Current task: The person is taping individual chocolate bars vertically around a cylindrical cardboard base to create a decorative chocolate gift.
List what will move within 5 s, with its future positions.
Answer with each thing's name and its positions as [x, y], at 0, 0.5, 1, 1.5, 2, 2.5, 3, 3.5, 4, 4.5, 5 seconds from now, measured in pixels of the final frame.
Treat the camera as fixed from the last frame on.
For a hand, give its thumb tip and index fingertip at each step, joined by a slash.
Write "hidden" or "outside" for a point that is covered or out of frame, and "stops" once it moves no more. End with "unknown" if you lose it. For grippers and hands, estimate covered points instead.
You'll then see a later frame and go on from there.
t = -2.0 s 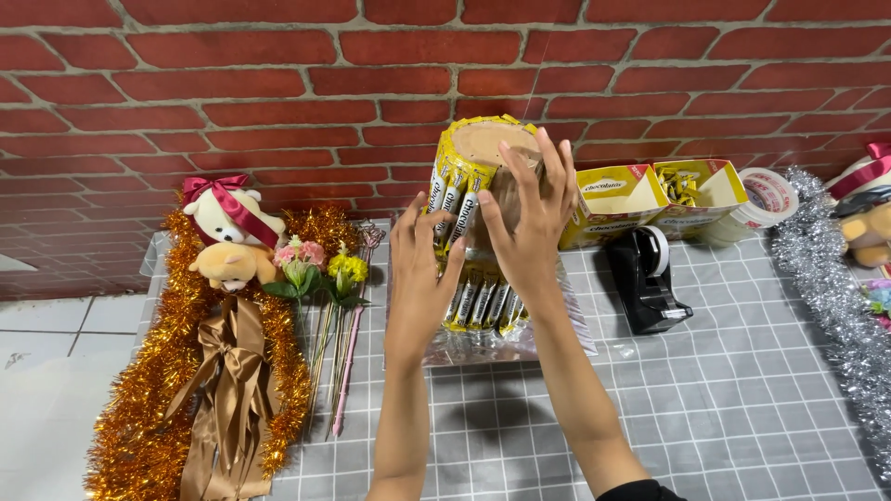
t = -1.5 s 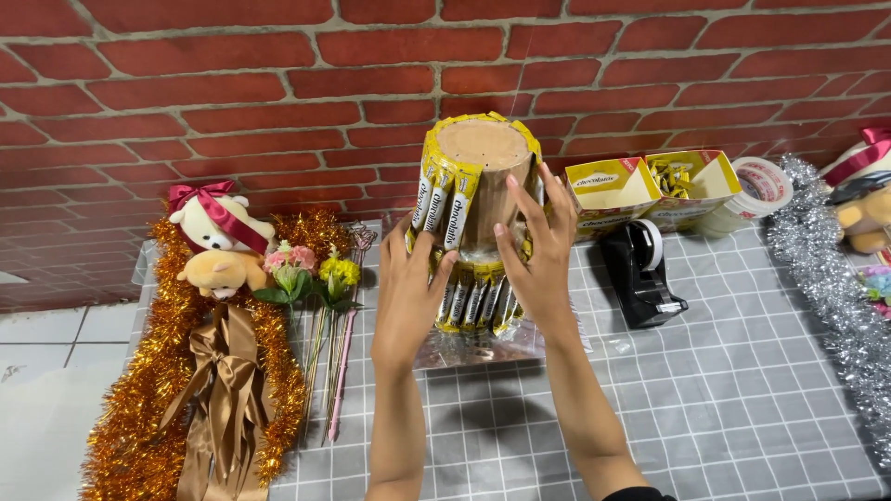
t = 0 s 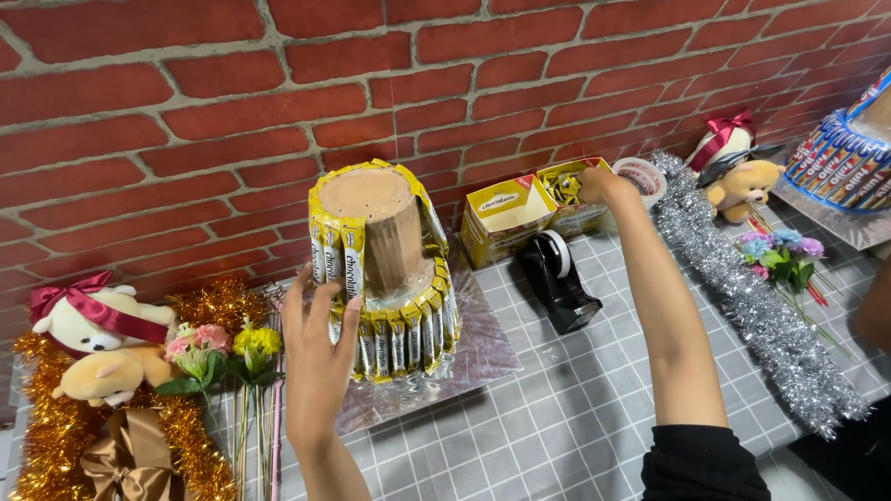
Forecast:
yellow and white chocolate bar: hidden hidden [572, 170] [546, 175] [429, 272] [372, 325] [424, 309] [433, 327] [419, 315] [392, 284] [380, 281]
left hand: [357, 302]/[347, 288] [356, 302]/[349, 289] [355, 302]/[348, 290] [348, 304]/[336, 290] [340, 312]/[316, 281] [335, 323]/[353, 308] [382, 352]/[383, 341] [420, 355]/[415, 335] [411, 344]/[409, 329] [349, 316]/[312, 283] [389, 301]/[326, 265]
right hand: [589, 193]/[581, 192] [595, 191]/[565, 176] [578, 180]/[583, 175] [543, 193]/[545, 185] [414, 293]/[411, 280] [398, 339]/[381, 318] [455, 275]/[453, 262] [451, 277]/[450, 284] [432, 276]/[423, 273] [402, 251]/[400, 245] [376, 251]/[393, 231]

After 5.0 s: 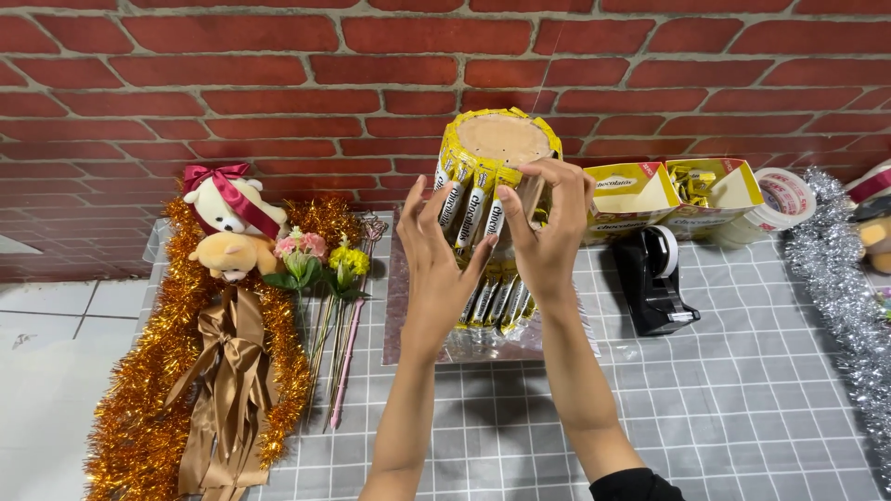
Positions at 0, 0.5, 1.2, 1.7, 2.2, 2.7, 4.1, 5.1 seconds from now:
piece of clear tape: hidden hidden hidden hidden hidden hidden [704, 321] [511, 156]
left hand: [497, 239]/[451, 187] [496, 234]/[462, 186] [495, 210]/[489, 161] [497, 192]/[496, 153] [494, 193]/[492, 157] [492, 194]/[485, 161] [495, 194]/[486, 161] [501, 196]/[493, 160]
right hand: [502, 185]/[522, 169] [505, 168]/[509, 159] [511, 164]/[505, 152] [508, 170]/[505, 145] [654, 245]/[652, 237] [688, 295]/[680, 300] [718, 311]/[713, 311] [513, 164]/[510, 165]

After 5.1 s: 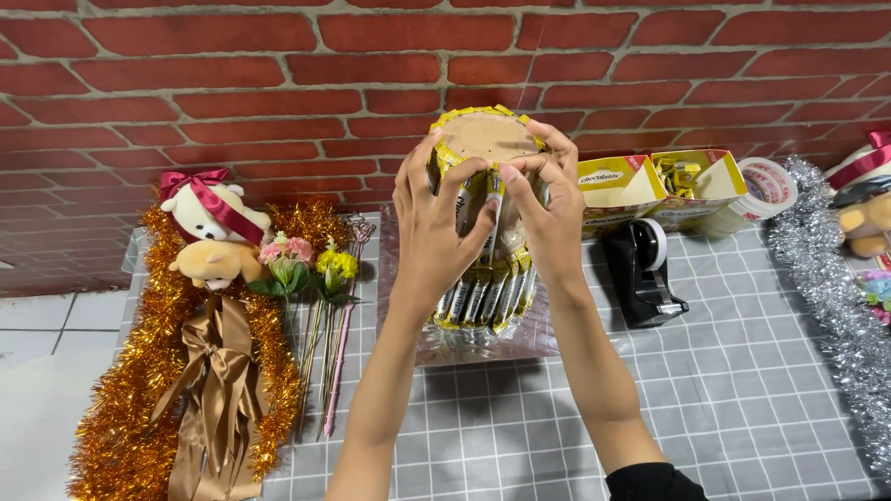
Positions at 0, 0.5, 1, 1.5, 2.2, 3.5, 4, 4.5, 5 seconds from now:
yellow and white chocolate bar: hidden hidden hidden hidden hidden hidden [706, 162] [620, 211] [515, 245]
left hand: [494, 202]/[485, 165] [494, 203]/[485, 163] [493, 202]/[483, 161] [495, 202]/[485, 159] [496, 221]/[483, 164] [481, 223]/[451, 176] [478, 224]/[446, 179] [534, 276]/[522, 233] [524, 274]/[510, 249]
right hand: [506, 170]/[503, 171] [499, 163]/[503, 158] [498, 162]/[498, 156] [498, 162]/[495, 159] [501, 166]/[491, 151] [709, 178]/[678, 171] [724, 161]/[696, 154] [657, 195]/[657, 169] [524, 248]/[544, 191]

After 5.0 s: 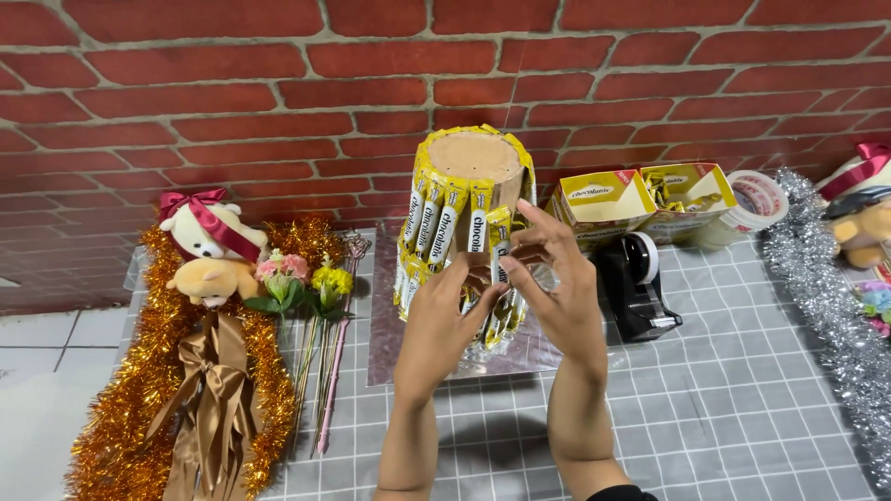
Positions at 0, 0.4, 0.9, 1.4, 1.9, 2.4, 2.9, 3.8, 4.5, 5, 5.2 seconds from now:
yellow and white chocolate bar: [500, 253] [509, 227] [502, 225] [504, 220] [500, 218] stops
piece of clear tape: hidden hidden hidden hidden hidden hidden hidden [666, 309] [665, 271] [506, 157] [508, 159]
left hand: [508, 281]/[496, 258] [474, 260]/[469, 236] [473, 205]/[474, 178] [473, 193]/[475, 174] [495, 196]/[486, 173] [505, 208]/[483, 175] [507, 207]/[484, 176] [505, 203]/[482, 171] [506, 204]/[485, 174] stops
right hand: [508, 256]/[526, 201] [516, 221]/[529, 189] [512, 218]/[517, 184] [513, 215]/[519, 180] [511, 222]/[513, 179] [607, 226]/[611, 192] [674, 298]/[675, 297] [673, 320]/[669, 329] [670, 277]/[665, 278] [509, 164]/[502, 171] [508, 167]/[501, 175]

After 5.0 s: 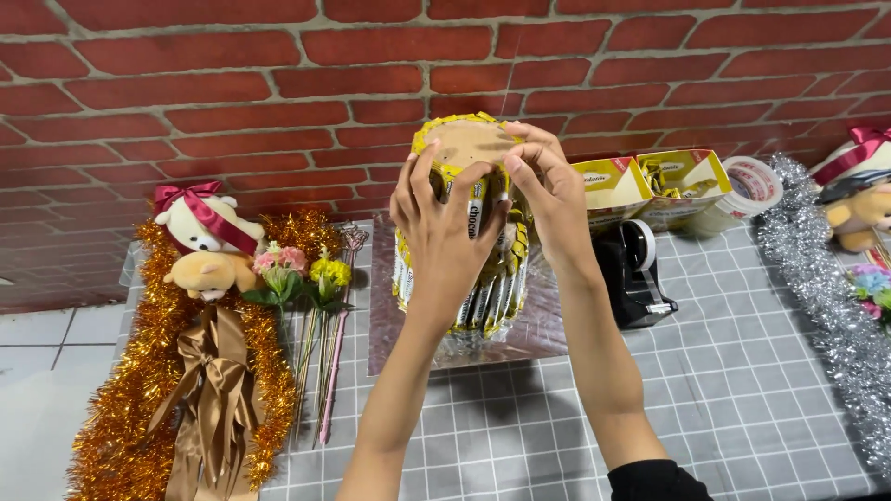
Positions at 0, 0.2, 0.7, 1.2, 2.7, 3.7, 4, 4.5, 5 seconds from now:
yellow and white chocolate bar: hidden hidden hidden hidden hidden [684, 177] [697, 162] [574, 248] [557, 255]
left hand: [510, 201]/[485, 169] [509, 202]/[486, 170] [509, 203]/[486, 170] [508, 202]/[481, 167] [481, 247]/[451, 196] [483, 250]/[449, 197] [479, 250]/[449, 200] [528, 277]/[516, 227] [525, 287]/[511, 275]
right hand: [508, 158]/[501, 164] [507, 160]/[500, 169] [500, 162]/[499, 163] [499, 159]/[503, 154] [673, 156]/[669, 158] [699, 170]/[683, 165] [728, 136]/[707, 136] [650, 233]/[628, 242] [617, 250]/[609, 215]

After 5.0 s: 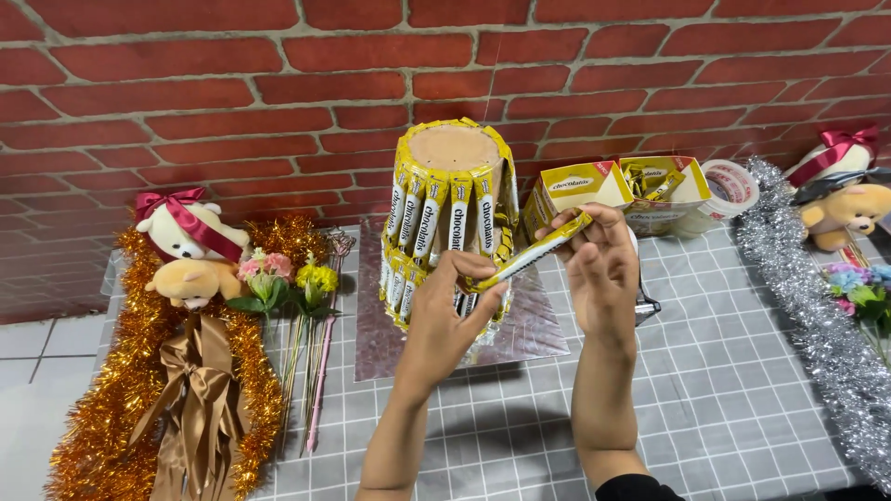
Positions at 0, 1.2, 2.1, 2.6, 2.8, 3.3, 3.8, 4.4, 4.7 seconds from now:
yellow and white chocolate bar: [535, 252] [508, 211] [502, 198] [501, 192] stops
piece of clear tape: hidden hidden hidden hidden hidden [646, 293] [648, 297] [650, 302] [650, 267]
left hand: [503, 283]/[490, 272] [493, 208]/[488, 175] [506, 195]/[483, 165] stops
right hand: [592, 246]/[585, 212] [512, 187]/[503, 167] [608, 225]/[592, 214] [646, 291]/[645, 293] [646, 292]/[645, 295] [653, 301]/[650, 314] [653, 309]/[649, 322] [663, 311]/[650, 314] [655, 274]/[651, 278]

